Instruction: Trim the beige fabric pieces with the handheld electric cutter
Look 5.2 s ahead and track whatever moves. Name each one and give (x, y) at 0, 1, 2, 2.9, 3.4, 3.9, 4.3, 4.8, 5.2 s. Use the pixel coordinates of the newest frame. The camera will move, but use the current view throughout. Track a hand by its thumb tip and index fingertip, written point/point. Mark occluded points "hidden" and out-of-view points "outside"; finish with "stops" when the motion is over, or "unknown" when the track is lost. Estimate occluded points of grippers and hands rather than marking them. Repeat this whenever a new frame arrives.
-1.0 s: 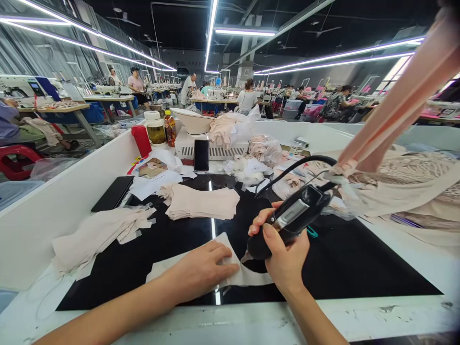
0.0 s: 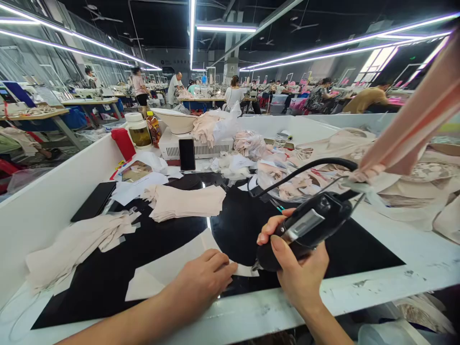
black handheld electric cutter: (308, 228) (254, 212) (240, 208) (307, 216) (247, 181) stops
beige fabric piece: (183, 265) (185, 265) (184, 265) (183, 258) (199, 250) (184, 205) stops
beige fabric piece: (75, 245) (75, 245) (75, 245) (75, 245) (75, 245) (75, 245) (75, 245) (75, 245) (88, 244)
left hand: (228, 278)/(237, 272) (233, 284)/(239, 276) (234, 283)/(239, 274) (224, 253)/(223, 259) (209, 202)/(216, 194) (164, 184)/(169, 180) (163, 194)/(163, 188) (101, 220)/(103, 227) (96, 217)/(107, 221)
right hand: (269, 231)/(284, 217) (252, 223)/(264, 210) (242, 215)/(255, 202) (265, 217)/(282, 203) (207, 251)/(208, 231) (214, 189)/(210, 186) (212, 198)/(207, 188) (196, 236)/(187, 234) (185, 256)/(183, 253)

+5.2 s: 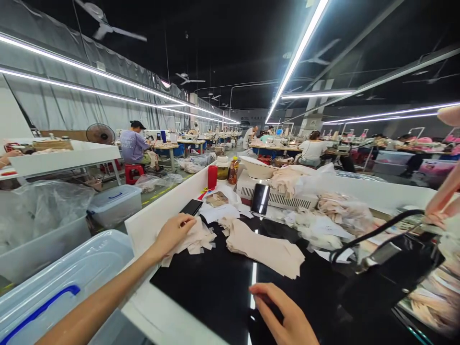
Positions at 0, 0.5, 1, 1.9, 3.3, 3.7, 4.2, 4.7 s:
black handheld electric cutter: (388, 283) (388, 283) (388, 283) (388, 283) (388, 283) (378, 270) (356, 292) (346, 287)
beige fabric piece: (185, 237) (244, 318) (262, 323) (255, 335) (231, 287) stops
left hand: (195, 220)/(197, 226) (256, 275)/(258, 305) (268, 285)/(266, 305) (241, 314)/(225, 316) (264, 332)/(270, 324) (269, 337)/outside (274, 339)/outside (274, 343)/outside
right hand: (254, 298)/(249, 294) (263, 295)/(257, 303) (285, 319)/(278, 324) (299, 312)/(290, 314) (382, 315)/outside (340, 261)/(368, 263) (322, 291)/(353, 283) (316, 290)/(345, 283)

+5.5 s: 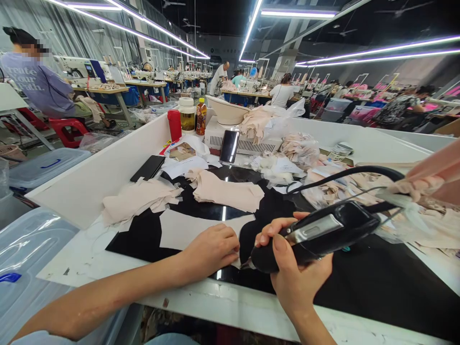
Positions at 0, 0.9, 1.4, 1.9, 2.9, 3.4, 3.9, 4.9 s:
black handheld electric cutter: (315, 235) (306, 233) (307, 227) (304, 226) (363, 212) (351, 211) (346, 207) (350, 209)
beige fabric piece: (201, 231) (202, 232) (201, 231) (202, 231) (201, 241) (195, 245) stops
left hand: (238, 257)/(236, 254) (236, 265)/(237, 269) (236, 265)/(239, 269) (236, 266)/(239, 269) (231, 288)/(235, 288) (253, 261)/(257, 254) (250, 263)/(257, 251) (250, 257)/(255, 251)
right hand: (270, 229)/(296, 218) (273, 229)/(297, 219) (276, 223)/(299, 215) (272, 223)/(296, 214) (300, 207)/(328, 208) (290, 205)/(315, 204) stops

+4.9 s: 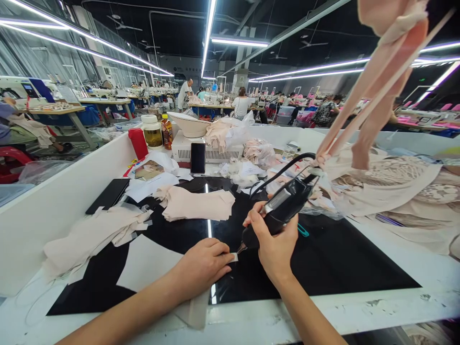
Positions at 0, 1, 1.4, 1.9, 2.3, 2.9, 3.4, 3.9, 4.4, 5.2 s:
black handheld electric cutter: (280, 210) (285, 215) (281, 215) (287, 217) (290, 216) (286, 217) (273, 215) (283, 214) (281, 215) (285, 222)
left hand: (230, 268)/(235, 260) (230, 269)/(235, 259) (229, 268)/(236, 260) (222, 267)/(226, 267) stops
right hand: (250, 209)/(270, 203) (255, 213)/(274, 209) (252, 215)/(271, 207) (256, 217)/(275, 210) (258, 214)/(278, 207) (254, 214)/(274, 211) (245, 214)/(263, 207) (251, 212)/(269, 207) (253, 213)/(270, 208) (254, 220)/(271, 209)

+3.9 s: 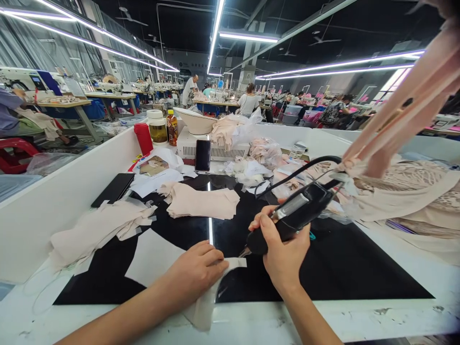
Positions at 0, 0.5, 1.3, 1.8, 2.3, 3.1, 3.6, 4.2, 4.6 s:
black handheld electric cutter: (291, 216) (289, 216) (293, 224) (300, 230) (313, 239) (319, 245) (324, 249) (326, 249) (294, 234)
beige fabric piece: (176, 266) (176, 267) (175, 268) (178, 265) (178, 265) (182, 267) (182, 271) stops
left hand: (223, 267)/(230, 268) (224, 268)/(229, 268) (224, 266)/(230, 268) (209, 269)/(221, 263) (198, 279)/(219, 270) (205, 284)/(225, 275) (237, 298)/(233, 276) (240, 317)/(235, 281) (241, 317)/(236, 281)
right hand: (258, 213)/(276, 208) (259, 214)/(277, 209) (261, 220)/(279, 210) (263, 226)/(285, 216) (267, 236)/(291, 231) (270, 239)/(297, 233) (271, 245)/(299, 236) (273, 242)/(301, 233) (256, 233)/(278, 220)

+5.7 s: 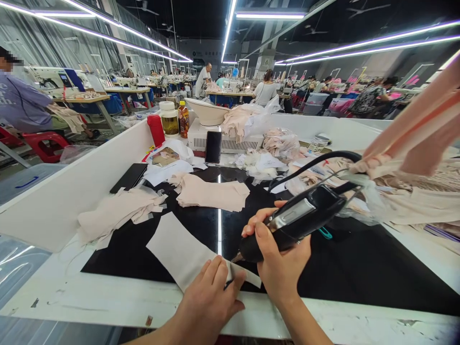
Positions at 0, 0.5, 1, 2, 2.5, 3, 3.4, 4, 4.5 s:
black handheld electric cutter: (293, 220) (287, 223) (291, 227) (281, 222) (272, 219) (316, 229) (312, 237) (316, 235) (291, 226)
left hand: (243, 301)/(241, 271) (230, 287)/(234, 270) (216, 273)/(228, 266) (216, 282)/(225, 270) (214, 281)/(224, 274) (204, 271)/(218, 264) (218, 279)/(231, 272) (223, 281)/(233, 272) (223, 281)/(232, 272)
right hand: (253, 220)/(276, 208) (248, 222)/(273, 210) (247, 226)/(274, 214) (242, 222)/(266, 210) (235, 221)/(259, 209) (263, 226)/(287, 214) (262, 233)/(288, 220) (264, 234)/(288, 222) (250, 225)/(275, 212)

